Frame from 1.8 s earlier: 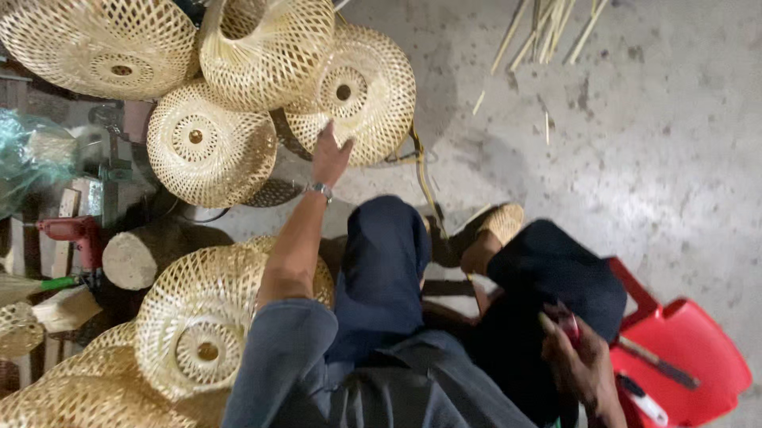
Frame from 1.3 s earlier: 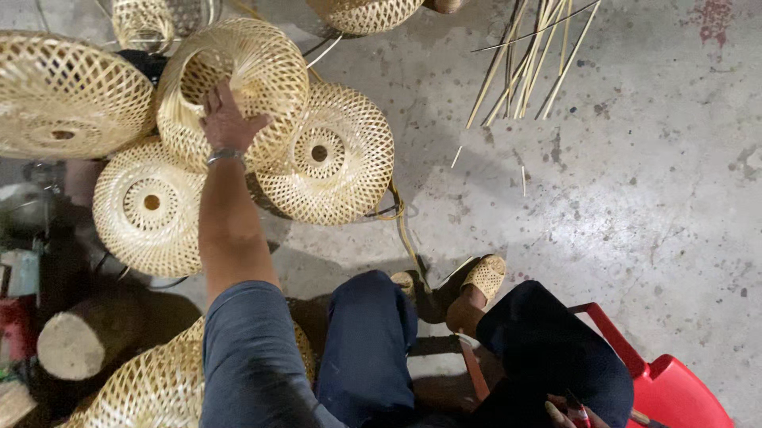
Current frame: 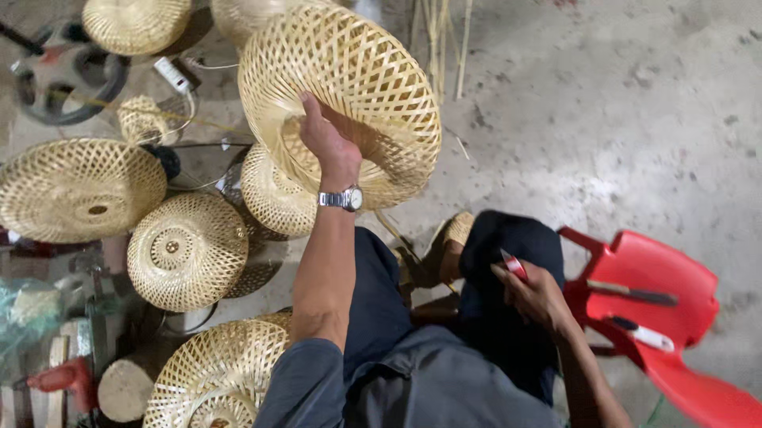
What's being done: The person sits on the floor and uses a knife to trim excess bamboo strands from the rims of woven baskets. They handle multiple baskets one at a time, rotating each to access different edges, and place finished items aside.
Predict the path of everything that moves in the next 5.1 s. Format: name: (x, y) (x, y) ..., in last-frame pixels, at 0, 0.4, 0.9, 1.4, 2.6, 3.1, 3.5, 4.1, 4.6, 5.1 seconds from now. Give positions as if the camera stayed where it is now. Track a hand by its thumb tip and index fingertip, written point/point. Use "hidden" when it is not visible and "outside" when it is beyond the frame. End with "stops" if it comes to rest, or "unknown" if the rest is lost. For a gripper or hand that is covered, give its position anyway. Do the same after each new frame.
large woven bamboo basket: (341, 101) (374, 112) (408, 132) (427, 154) (360, 161) (400, 180) (425, 189) (429, 194) (434, 196) (411, 173)
knife with red-taped handle: (516, 267) (519, 259) (554, 210) (533, 193) (537, 217) (577, 221) (578, 216) (569, 218) (570, 210) (673, 169)
left hand: (300, 93)/(316, 86) (321, 96)/(339, 103) (344, 117)/(359, 119) (365, 131)/(378, 127) (413, 204)/(368, 162) (398, 213)/(368, 166) (396, 216)/(371, 166) (393, 212)/(371, 169) (392, 214)/(376, 169) (328, 184)/(320, 179)
right hand: (497, 269)/(503, 283) (501, 261)/(508, 276) (508, 213)/(526, 175) (485, 212)/(502, 158) (507, 222)/(547, 157) (519, 229)/(552, 158) (519, 222)/(535, 160) (518, 222)/(514, 172) (512, 221)/(493, 196) (642, 131)/(671, 92)

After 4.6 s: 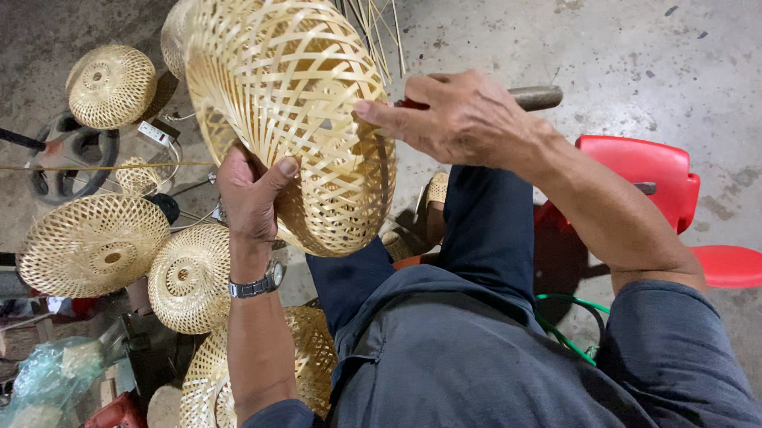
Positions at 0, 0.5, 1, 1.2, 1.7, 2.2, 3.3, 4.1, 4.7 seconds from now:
large woven bamboo basket: (292, 117) (266, 108) (259, 76) (272, 97) (254, 97) (293, 114) (282, 98) (294, 87) (296, 90)
knife with red-taped handle: (435, 103) (536, 51) (434, 159) (435, 164) (425, 128) (410, 116) (417, 122) (428, 122) (423, 123)
left hand: (291, 161)/(275, 132) (231, 154)/(233, 158) (262, 116)/(249, 98) (271, 102)/(244, 80) (270, 115)/(248, 87) (280, 130)/(268, 107) (296, 148)/(275, 115) (282, 108)/(275, 93) (287, 111)/(282, 94)
right hand: (399, 135)/(358, 111) (497, 27)/outside (414, 143)/(400, 131) (419, 140)/(404, 124) (400, 139)/(404, 81) (377, 147)/(368, 99) (383, 139)/(385, 105) (385, 134)/(394, 104) (379, 135)/(395, 109)

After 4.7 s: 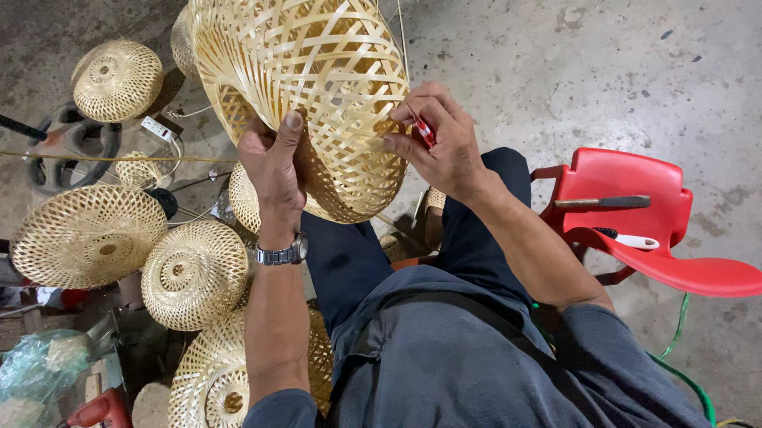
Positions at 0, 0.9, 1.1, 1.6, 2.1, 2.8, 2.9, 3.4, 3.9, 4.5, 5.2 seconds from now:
large woven bamboo basket: (304, 97) (288, 87) (276, 92) (288, 97) (278, 87) (301, 89) (298, 89) (296, 92) (280, 81) (295, 86) (291, 83)
knife with red-taped handle: (425, 132) (443, 115) (429, 123) (412, 138) (458, 120) (432, 127) (429, 127) (422, 128) (437, 139) (435, 122) (435, 117)
left hand: (294, 117)/(289, 102) (295, 102)/(280, 85) (298, 100)/(282, 87) (307, 104)/(292, 86) (293, 118)/(272, 92) (284, 92)/(274, 78) (283, 93)/(274, 80) (282, 99)/(275, 80) (289, 115)/(265, 81) (296, 125)/(273, 92) (300, 136)/(270, 95)
right hand: (382, 142)/(398, 118) (402, 117)/(414, 91) (394, 119)/(404, 92) (400, 150)/(392, 103) (414, 128)/(425, 85) (383, 144)/(400, 105) (382, 143)/(397, 102) (378, 149)/(384, 104) (389, 148)/(392, 118) (388, 143)/(388, 102) (386, 135)/(395, 101)

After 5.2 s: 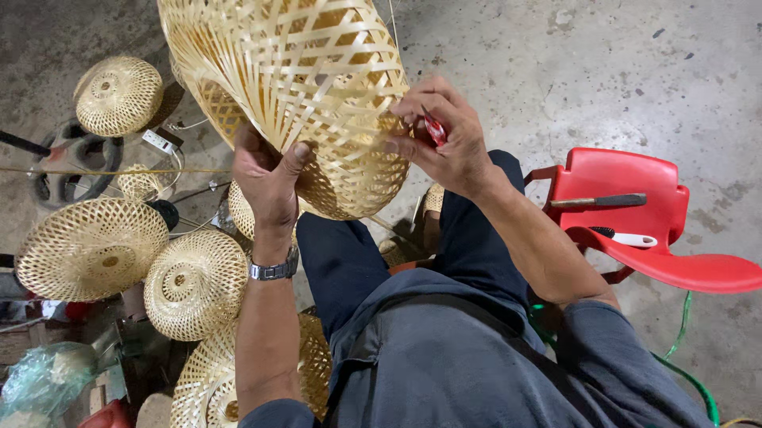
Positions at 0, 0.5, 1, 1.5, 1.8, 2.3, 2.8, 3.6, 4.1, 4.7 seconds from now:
large woven bamboo basket: (292, 95) (296, 100) (286, 95) (282, 98) (280, 98) (313, 112) (304, 78) (298, 97) (300, 106) (300, 76)
knife with red-taped handle: (435, 131) (429, 130) (425, 128) (405, 125) (404, 133) (421, 115) (442, 121) (414, 119) (412, 137) (438, 133)
left hand: (299, 147)/(270, 106) (293, 124)/(277, 104) (280, 96)/(268, 90) (294, 98)/(280, 94) (294, 100)/(276, 92) (287, 106)/(284, 91) (253, 94)/(257, 87) (287, 93)/(279, 84) (286, 97)/(280, 81) (267, 97)/(250, 77)
right hand: (386, 147)/(394, 115) (386, 144)/(399, 108) (386, 133)/(391, 105) (376, 139)/(377, 99) (376, 144)/(376, 101) (391, 155)/(382, 103) (399, 133)/(407, 81) (387, 127)/(388, 93) (399, 151)/(385, 106) (400, 143)/(407, 97)

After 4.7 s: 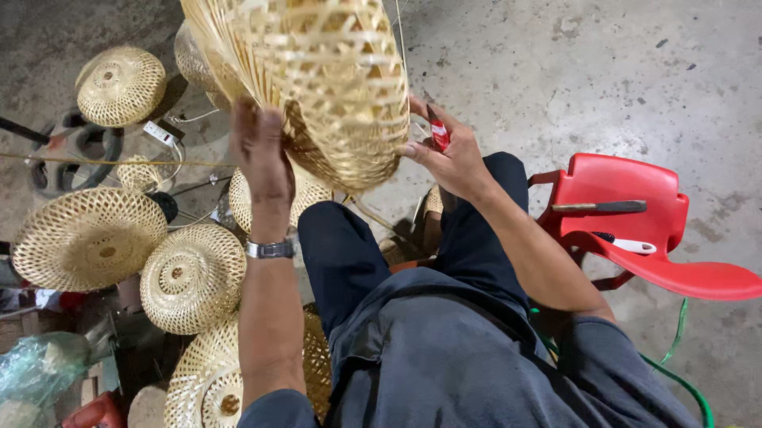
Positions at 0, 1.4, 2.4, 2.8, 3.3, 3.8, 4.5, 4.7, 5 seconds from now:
large woven bamboo basket: (304, 81) (301, 103) (287, 102) (281, 98) (292, 96) (276, 104) (298, 110) (298, 105) (259, 109)
knife with red-taped handle: (441, 137) (434, 169) (435, 232) (435, 221) (458, 186) (445, 89) (525, 72) (498, 146) (448, 150)
left hand: (271, 101)/(255, 82) (309, 95)/(292, 95) (366, 145)/(350, 151) (362, 149)/(345, 148) (356, 167)/(338, 164) (346, 184)/(344, 172) (351, 194)/(343, 186) (355, 192)/(343, 184) (359, 186)/(345, 175)
right hand: (402, 146)/(410, 101) (408, 169)/(404, 165) (416, 204)/(405, 210) (431, 179)/(405, 201) (468, 142)/(443, 150) (419, 110)/(405, 40) (491, 7)/(478, 21) (486, 71)/(467, 88) (419, 103)/(415, 52)

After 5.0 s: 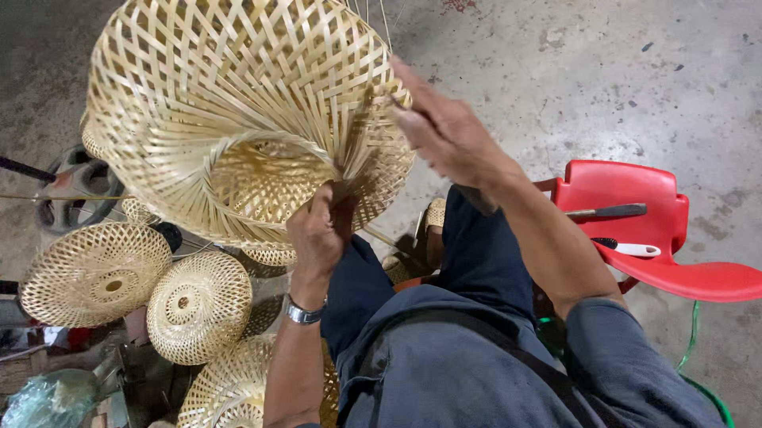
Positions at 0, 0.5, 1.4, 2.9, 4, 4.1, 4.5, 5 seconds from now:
large woven bamboo basket: (252, 121) (251, 130) (308, 119) (288, 144) (307, 154) (306, 153) (304, 154) (299, 154)
knife with red-taped handle: (441, 160) (437, 141) (474, 160) (387, 195) hidden hidden (388, 198) (379, 194)
left hand: (353, 196)/(339, 185) (367, 200)/(352, 194) (201, 224)/(192, 155) (278, 199)/(241, 199) (296, 211)/(244, 202) (287, 208)/(242, 204) stops
right hand: (412, 115)/(406, 64) (397, 96)/(405, 56) (444, 121)/(450, 96) (374, 200)/(385, 146) (393, 203)/(373, 172) (390, 200)/(375, 167) (381, 209)/(379, 152) (374, 203)/(362, 162)

